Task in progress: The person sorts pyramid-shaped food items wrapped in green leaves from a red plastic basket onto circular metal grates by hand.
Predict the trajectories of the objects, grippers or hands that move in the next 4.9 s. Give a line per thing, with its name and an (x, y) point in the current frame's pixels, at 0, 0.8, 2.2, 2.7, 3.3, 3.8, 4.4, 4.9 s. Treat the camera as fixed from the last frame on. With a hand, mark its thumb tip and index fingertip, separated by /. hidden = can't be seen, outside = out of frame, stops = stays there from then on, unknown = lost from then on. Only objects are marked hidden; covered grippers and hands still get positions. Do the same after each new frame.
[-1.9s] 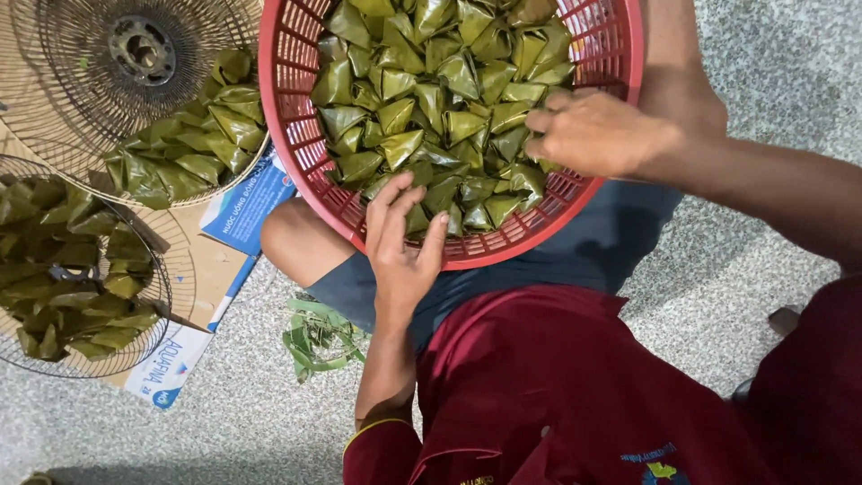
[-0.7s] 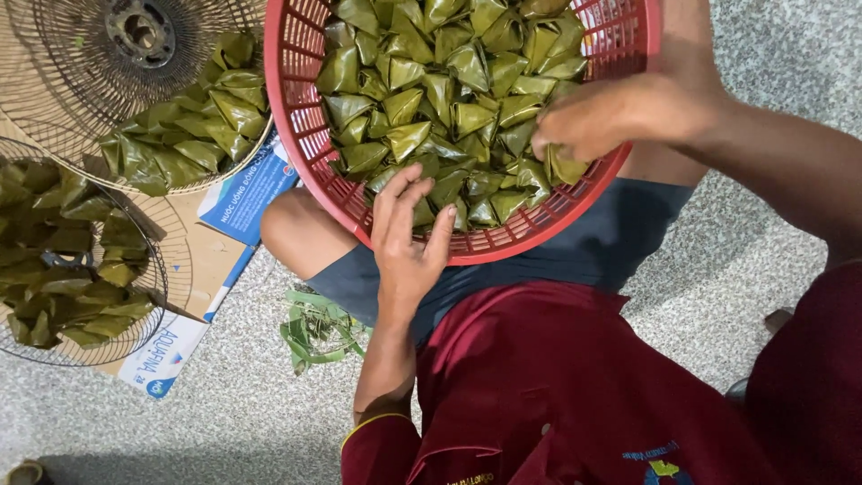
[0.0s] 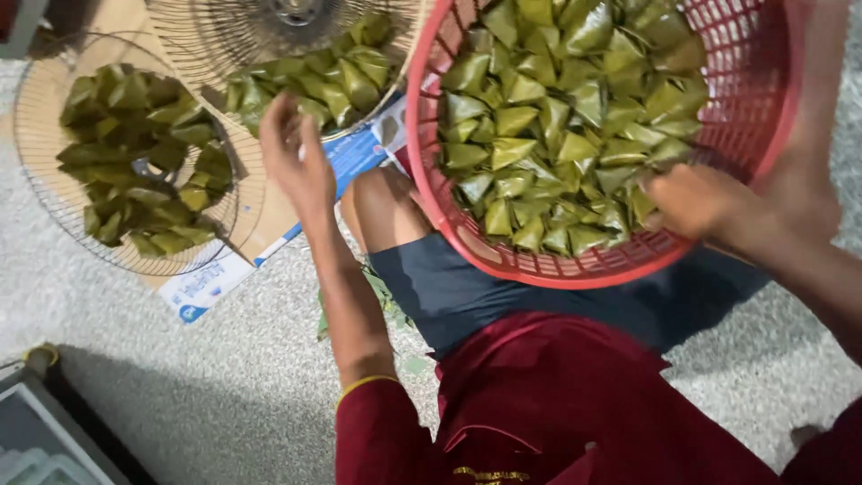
green leaf-wrapped pyramid parcel: hidden (329, 36) (550, 165) (613, 142) (663, 141) (663, 167) (663, 173) (662, 178)
left hand: (311, 118)/(285, 93) (321, 49)/(327, 37) (531, 195)/(518, 152) (605, 185)/(603, 152) (655, 179)/(668, 149) (643, 178)/(658, 131) (588, 162)/(589, 111) (355, 91)/(381, 50)
right hand: (657, 225)/(667, 203) (638, 184)/(642, 140) (548, 199)/(555, 195) (613, 176)/(611, 148) (683, 164)/(685, 155) (680, 170)/(677, 171) (663, 194)/(672, 166) (665, 208)/(681, 181)

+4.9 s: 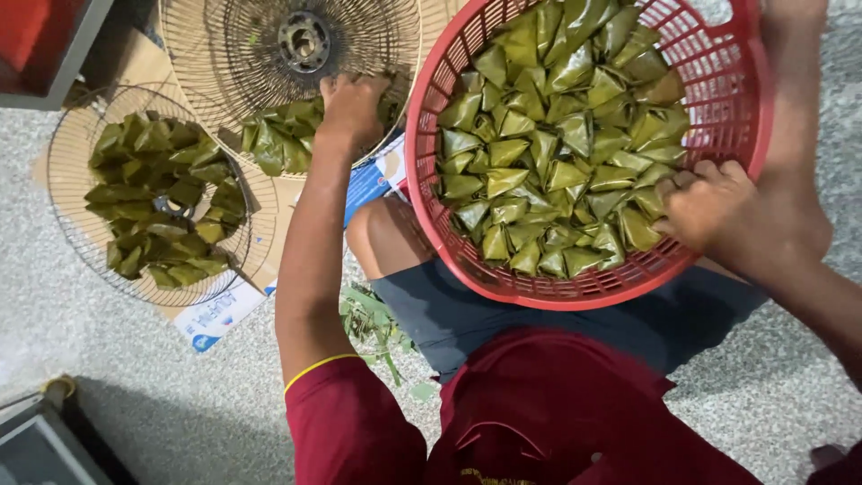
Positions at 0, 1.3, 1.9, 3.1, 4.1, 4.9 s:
green leaf-wrapped pyramid parcel: (377, 100) (479, 207) (492, 202) (672, 137) (668, 158) (679, 156)
left hand: (363, 122)/(387, 85) (481, 224)/(463, 186) (495, 208)/(489, 205) (652, 150)/(674, 152) (672, 167)/(696, 151) (659, 155)/(689, 133)
right hand: (661, 224)/(675, 199) (497, 229)/(499, 199) (513, 224)/(501, 209) (779, 170)/(805, 152) (752, 160)/(767, 146) (683, 182)/(687, 164)

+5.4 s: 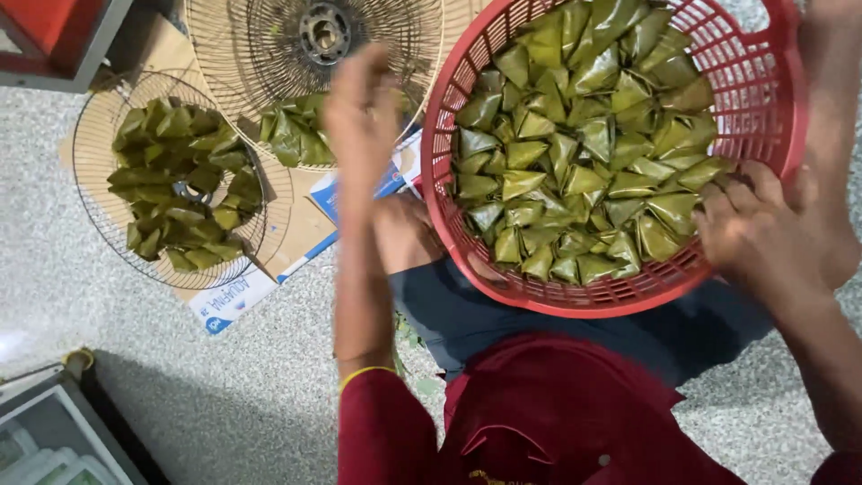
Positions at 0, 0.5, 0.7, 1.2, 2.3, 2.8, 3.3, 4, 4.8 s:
green leaf-wrapped pyramid parcel: hidden (381, 116) (382, 114) (345, 117) (528, 207) (540, 202) (554, 203) (651, 188) (707, 135)
left hand: (387, 86)/(384, 45) (401, 131)/(367, 96) (407, 123)/(371, 109) (366, 120)/(334, 99) (524, 223)/(522, 177) (522, 223)/(516, 208) (543, 224)/(539, 221) (650, 214)/(665, 186) (699, 131)/(698, 96)
right hand: (700, 214)/(712, 187) (703, 216)/(725, 182) (713, 207)/(743, 180) (709, 205)/(722, 189) (537, 231)/(538, 217) (552, 234)/(545, 229) (546, 232)/(548, 224) (646, 203)/(657, 193) (813, 167)/(826, 164)

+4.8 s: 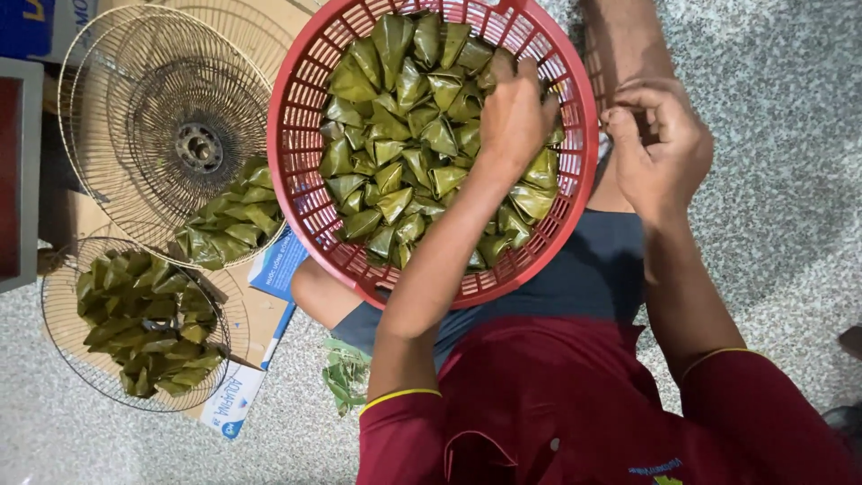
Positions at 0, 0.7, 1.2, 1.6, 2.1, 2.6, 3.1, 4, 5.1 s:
green leaf-wrapped pyramid parcel: (545, 102) (537, 104) (535, 116) (521, 122) stops
green leaf-wrapped pyramid parcel: hidden hidden hidden hidden (264, 196) (248, 287) (349, 297) (391, 276) (491, 95)
left hand: (541, 99)/(524, 70) (524, 115)/(527, 98) (534, 128)/(517, 84) (241, 186)/(259, 181) (273, 187)/(274, 171) (316, 261)/(264, 248) (406, 285)/(363, 247) (405, 260)/(402, 261) (488, 111)/(489, 80)
right hand: (615, 107)/(623, 101) (551, 119)/(557, 95) (551, 119)/(548, 101) (551, 131)/(552, 99) (546, 125)/(551, 99) (488, 183)/(488, 154) (416, 271)/(388, 247) (440, 264)/(410, 256) (561, 143)/(579, 119)

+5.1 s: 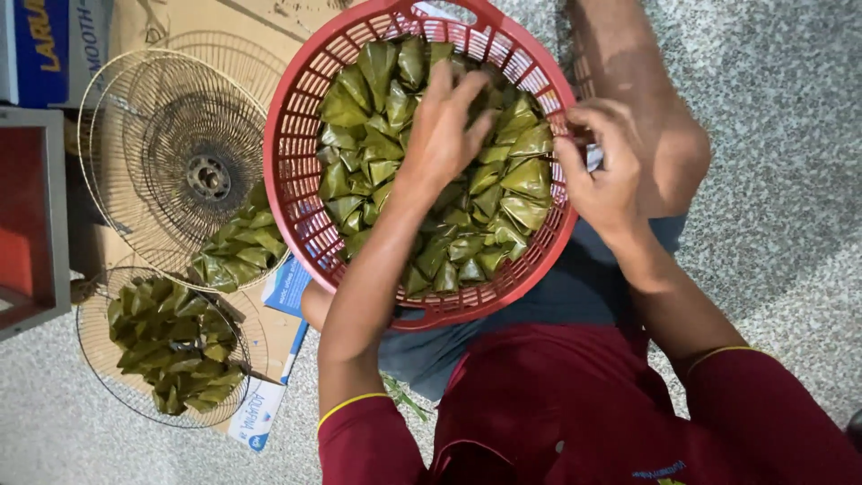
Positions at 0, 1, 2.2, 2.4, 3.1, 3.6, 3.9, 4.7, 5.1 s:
green leaf-wrapped pyramid parcel: (482, 97) (527, 81) (510, 93) stops
green leaf-wrapped pyramid parcel: hidden hidden (234, 206) (256, 259) (376, 258) (385, 259) (387, 262) (436, 133) (482, 57)
left hand: (488, 114)/(487, 83) (519, 94)/(517, 69) (259, 203)/(229, 205) (297, 265)/(264, 259) (397, 272)/(388, 258) (407, 268)/(394, 268) (415, 267)/(381, 239) (461, 131)/(459, 119) (495, 73)/(496, 48)
right hand: (559, 139)/(574, 114) (572, 136)/(579, 116) (575, 142)/(583, 127) (528, 167)/(537, 145) (408, 256)/(397, 232) (414, 270)/(402, 234) (416, 275)/(403, 240) (527, 169)/(530, 153) (558, 152)/(571, 137)

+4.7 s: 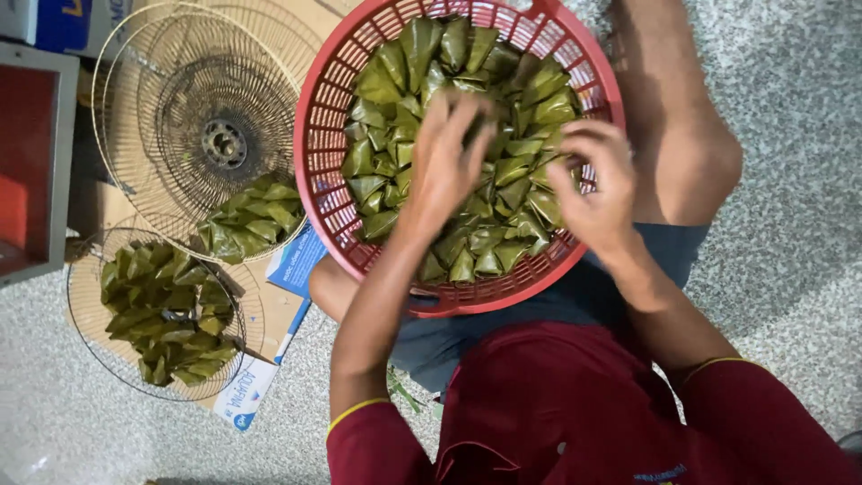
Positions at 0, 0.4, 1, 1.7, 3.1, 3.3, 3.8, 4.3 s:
green leaf-wrapped pyramid parcel: (474, 119) (517, 50) (528, 59) (522, 84) (522, 84) (522, 84) (522, 84) hidden
green leaf-wrapped pyramid parcel: hidden hidden hidden hidden (261, 220) (356, 258) (422, 227) (474, 80)
left hand: (492, 121)/(493, 108) (525, 68)/(529, 43) (526, 78)/(529, 36) (366, 184)/(342, 131) (285, 227)/(247, 216) (379, 269)/(338, 254) (441, 240)/(400, 209) (479, 98)/(462, 58)
right hand: (556, 164)/(562, 148) (589, 150)/(605, 136) (575, 143)/(588, 123) (532, 109)/(520, 73) (580, 119)/(594, 95) (446, 248)/(431, 203) (429, 245)/(426, 203) (545, 97)/(536, 64)

